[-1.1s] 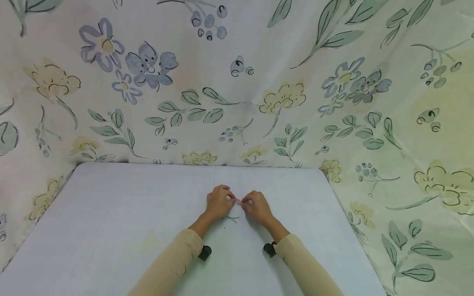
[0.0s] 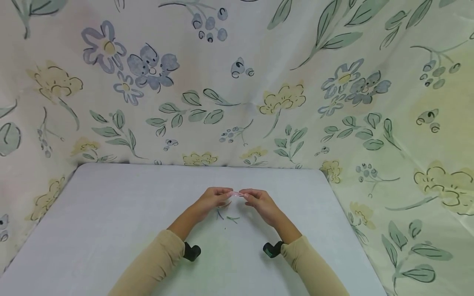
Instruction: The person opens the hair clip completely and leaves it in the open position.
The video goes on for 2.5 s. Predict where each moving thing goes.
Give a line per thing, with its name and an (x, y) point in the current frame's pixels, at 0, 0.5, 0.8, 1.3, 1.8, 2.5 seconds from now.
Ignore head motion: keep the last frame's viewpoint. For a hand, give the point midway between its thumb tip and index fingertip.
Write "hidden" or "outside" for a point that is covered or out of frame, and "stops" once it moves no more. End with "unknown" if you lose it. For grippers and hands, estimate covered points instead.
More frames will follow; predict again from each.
pink hair clip: (238, 194) (238, 195) (237, 195) (236, 195) (235, 198) (235, 206)
left hand: (232, 195) (231, 197) (230, 197) (230, 196) (229, 200) (231, 209)
right hand: (240, 195) (239, 196) (239, 196) (238, 195) (239, 197) (241, 206)

